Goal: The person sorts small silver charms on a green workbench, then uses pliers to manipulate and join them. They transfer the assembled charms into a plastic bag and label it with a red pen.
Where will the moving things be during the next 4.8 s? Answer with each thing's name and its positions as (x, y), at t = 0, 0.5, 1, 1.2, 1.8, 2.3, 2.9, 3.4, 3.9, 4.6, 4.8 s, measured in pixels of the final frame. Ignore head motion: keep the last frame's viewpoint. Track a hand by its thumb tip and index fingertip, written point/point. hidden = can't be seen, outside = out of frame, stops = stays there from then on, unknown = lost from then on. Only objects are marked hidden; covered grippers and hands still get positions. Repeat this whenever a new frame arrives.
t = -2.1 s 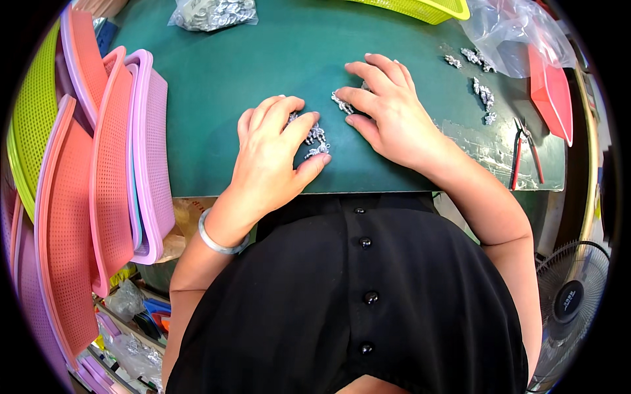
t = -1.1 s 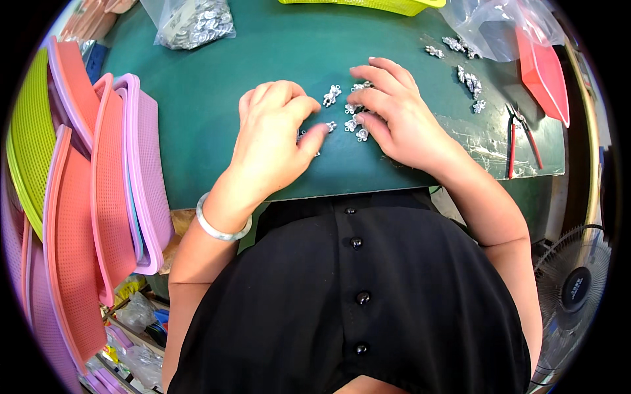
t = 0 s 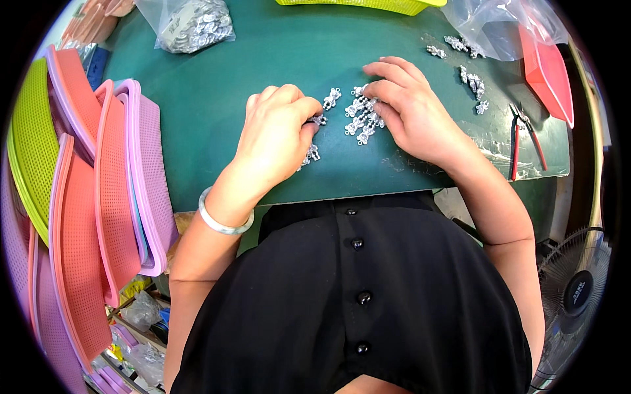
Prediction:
handful of silver charms: (340, 118) (350, 118) (356, 118) (358, 117) (357, 121) (357, 118) (362, 119) stops
left hand: (310, 125)/(316, 113) (319, 113)/(330, 103) (328, 112)/(341, 109) (332, 123)/(341, 115) (322, 132)/(333, 121) (322, 123)/(331, 113) (327, 126)/(346, 123) (354, 145)/(362, 127) (352, 141)/(365, 137) (353, 154)/(364, 128) (354, 151)/(364, 131)
right hand: (379, 102)/(370, 92) (375, 114)/(368, 102) (381, 119)/(377, 94) (382, 121)/(377, 99) (372, 92)/(367, 80) (390, 94)/(386, 88) (405, 112)/(404, 105) (410, 121)/(413, 108) (418, 119)/(414, 111) (412, 106)/(398, 95) (407, 104)/(393, 88)

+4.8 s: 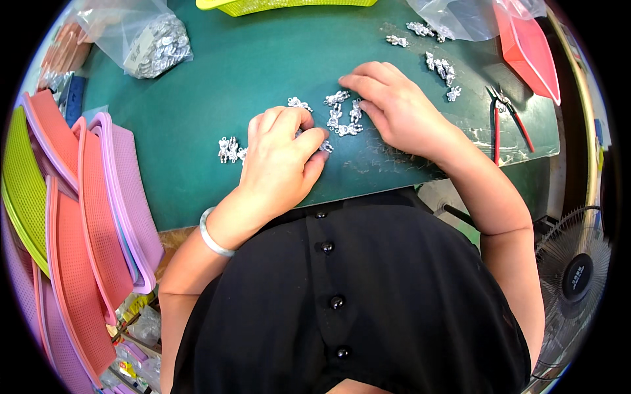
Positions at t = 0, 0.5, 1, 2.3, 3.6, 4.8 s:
clear plastic bag: (469, 17) (469, 17) (469, 17) (469, 17) (469, 17) outside
handful of silver charms: (323, 122) (309, 129) (297, 134) (270, 152) (248, 116) (322, 59)
left hand: (317, 157)/(323, 135) (289, 148)/(286, 126) (270, 172)/(241, 123) (196, 114)/(229, 79) (200, 115)/(229, 98) (306, 29)/(331, 28)
right hand: (368, 101)/(351, 86) (344, 98)/(341, 92) (368, 119)/(354, 76) (267, 179)/(242, 122) (260, 125)/(263, 115) (504, 18)/(510, 11)

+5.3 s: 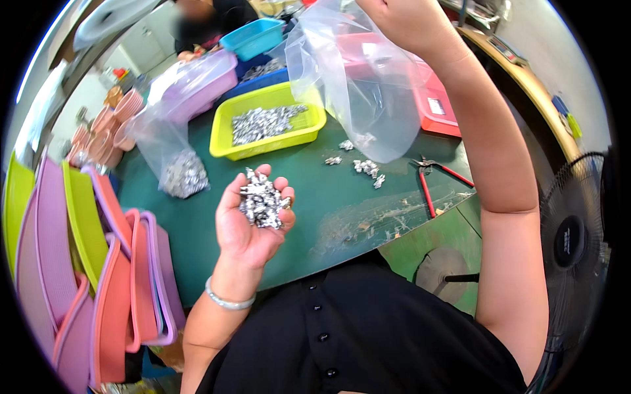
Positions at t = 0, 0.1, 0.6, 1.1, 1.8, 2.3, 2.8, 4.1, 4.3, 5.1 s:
clear plastic bag: (357, 84) (332, 111) (199, 219) (169, 182) (174, 204) (229, 162) (194, 191) (252, 205) (249, 208) (229, 214)
yellow-green plastic basket: (267, 121) (267, 121) (267, 121) (267, 121) (271, 118) (271, 119) (281, 115) (298, 76) (282, 84) (234, 94)
handful of silver charms: (262, 200) (231, 223) (156, 243) (180, 199) (224, 247) (247, 245) (227, 243) (238, 247) (236, 247) (231, 246)
large heap of silver charms: (264, 123) (264, 123) (264, 123) (266, 122) (268, 121) (270, 121) (282, 118) (279, 108) (265, 121) (216, 137)
white paper label: hidden hidden hidden hidden hidden hidden hidden (276, 68) (259, 77) (200, 94)
left hand: (240, 176)/(262, 168) (204, 199)/(226, 188) (122, 230)/(135, 208) (131, 183)/(148, 174) (115, 197)/(117, 193) (239, 199)/(253, 189) (157, 195)/(153, 180) (254, 164)/(260, 157) (252, 173)/(253, 167) (207, 163)/(209, 158)
right hand: outside outside/(306, 4) (126, 168)/(139, 165) (112, 144)/(110, 148) (309, 90)/(327, 93) (315, 109)/(310, 108) (324, 102)/(322, 89) (339, 38)/(331, 16) (315, 45)/(309, 19) (252, 45)/(231, 12)

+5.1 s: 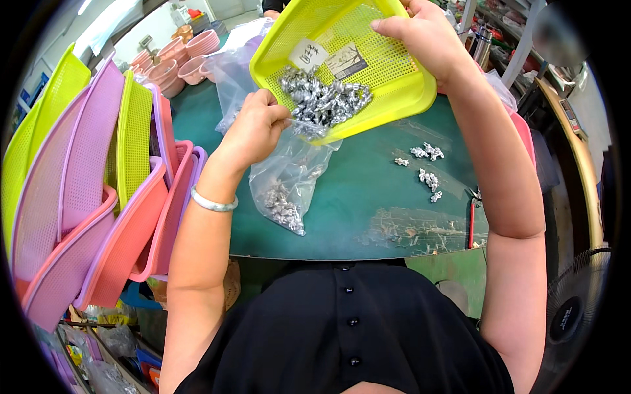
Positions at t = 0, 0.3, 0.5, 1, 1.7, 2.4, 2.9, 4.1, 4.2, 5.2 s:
clear plastic bag: (290, 177) (289, 178) (290, 177) (288, 178) (290, 184) (291, 169) (266, 153) (271, 134) stops
yellow-green plastic basket: (342, 67) (331, 65) (323, 63) (275, 67) (258, 110) (369, 81) (374, 128) stops
red-handled pliers: (474, 211) (474, 211) (474, 211) (474, 211) (474, 211) hidden hidden (479, 214) (479, 213) (458, 191)
large heap of silver charms: (325, 99) (323, 103) (317, 104) (294, 145) (295, 183) (292, 178) (277, 185) (283, 167) stops
white paper label: (309, 54) (304, 60) (308, 66) (279, 85) (280, 150) (272, 175) (268, 186) (273, 172) stops
small cluster of silver charms: (425, 168) (425, 168) (425, 168) (425, 168) (425, 168) (425, 168) (425, 168) (413, 194) (412, 193) (355, 203)
left hand: (284, 122)/(289, 118) (281, 125)/(283, 120) (276, 122)/(278, 117) (266, 126)/(266, 120) (262, 140)/(262, 135) (262, 176)/(262, 173) (212, 112)/(215, 111) (419, 215)/(426, 184) (420, 215)/(426, 187) (336, 192)/(342, 177)
right hand: (377, 30)/outside (367, 30)/outside (365, 26)/outside (322, 29)/outside (306, 54)/outside (417, 73)/(409, 72) (422, 119)/(422, 124) (481, 211)/(497, 196) (479, 214)/(496, 197) (419, 191)/(418, 182)

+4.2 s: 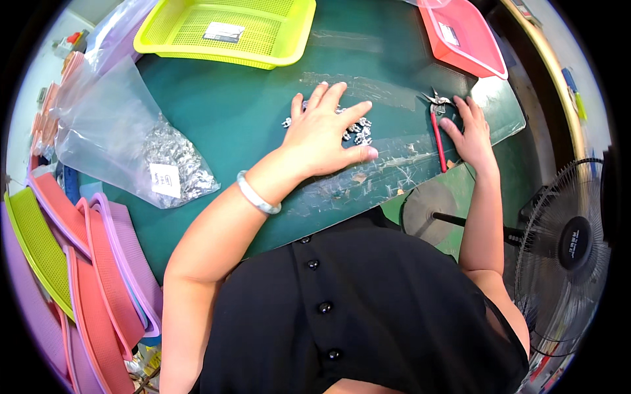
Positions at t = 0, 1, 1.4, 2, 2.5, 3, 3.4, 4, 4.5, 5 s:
red-handled pliers: (441, 116) (407, 101) stops
small cluster of silver charms: (343, 124) (269, 170) (265, 168) (258, 171) (252, 178) (252, 180) (256, 180) stops
left hand: (364, 148)/(362, 108) (246, 162)/(246, 141) (244, 172)/(238, 144) (236, 191)/(231, 169) (231, 196)/(227, 179) (236, 199)/(233, 187) (238, 199)/(234, 185) (243, 190)/(238, 175) (241, 184)/(238, 177) (242, 192)/(237, 182)
right hand: (443, 120)/(459, 96) (353, 118)/(347, 106) (328, 141)/(325, 134) (282, 149)/(255, 142) (273, 155)/(247, 152) (259, 161)/(247, 158) (263, 153)/(256, 149) (276, 150)/(255, 141) (283, 144)/(274, 137) (293, 155)/(277, 148)

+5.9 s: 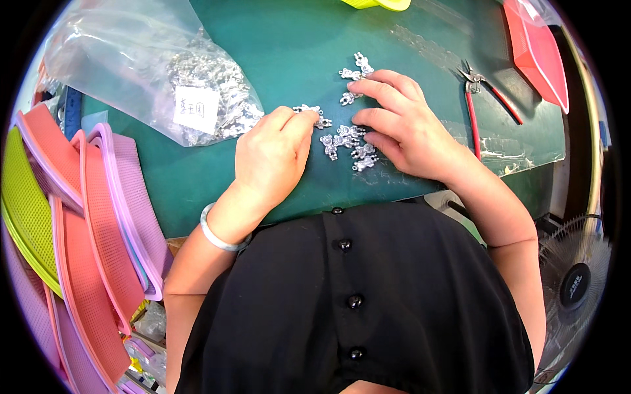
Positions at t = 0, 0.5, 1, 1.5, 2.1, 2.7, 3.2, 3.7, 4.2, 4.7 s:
small cluster of silver charms: (347, 130) (348, 128) (347, 128) (348, 127) (357, 128) (357, 122) (353, 119) (353, 116) (357, 112) (357, 112)
small silver charm: hidden (327, 146) (327, 146) (327, 146) (324, 149) (321, 152) (303, 169) (304, 166) (308, 165) (305, 146)
left hand: (306, 129)/(312, 119) (329, 160)/(323, 135) (321, 162)/(322, 134) (322, 164)/(325, 137) (333, 155)/(336, 137) (315, 155)/(315, 141) (295, 170)/(302, 143) (294, 167)/(299, 136) (300, 170)/(305, 147) (294, 152)/(318, 135)
right hand: (374, 136)/(366, 121) (370, 134)/(369, 124) (383, 135)/(384, 125) (376, 133)/(373, 118) (391, 136)/(386, 126) (381, 175)/(379, 166) (377, 154)/(371, 139) (379, 151)/(377, 141) (384, 151)/(382, 142) (462, 110)/(491, 73)

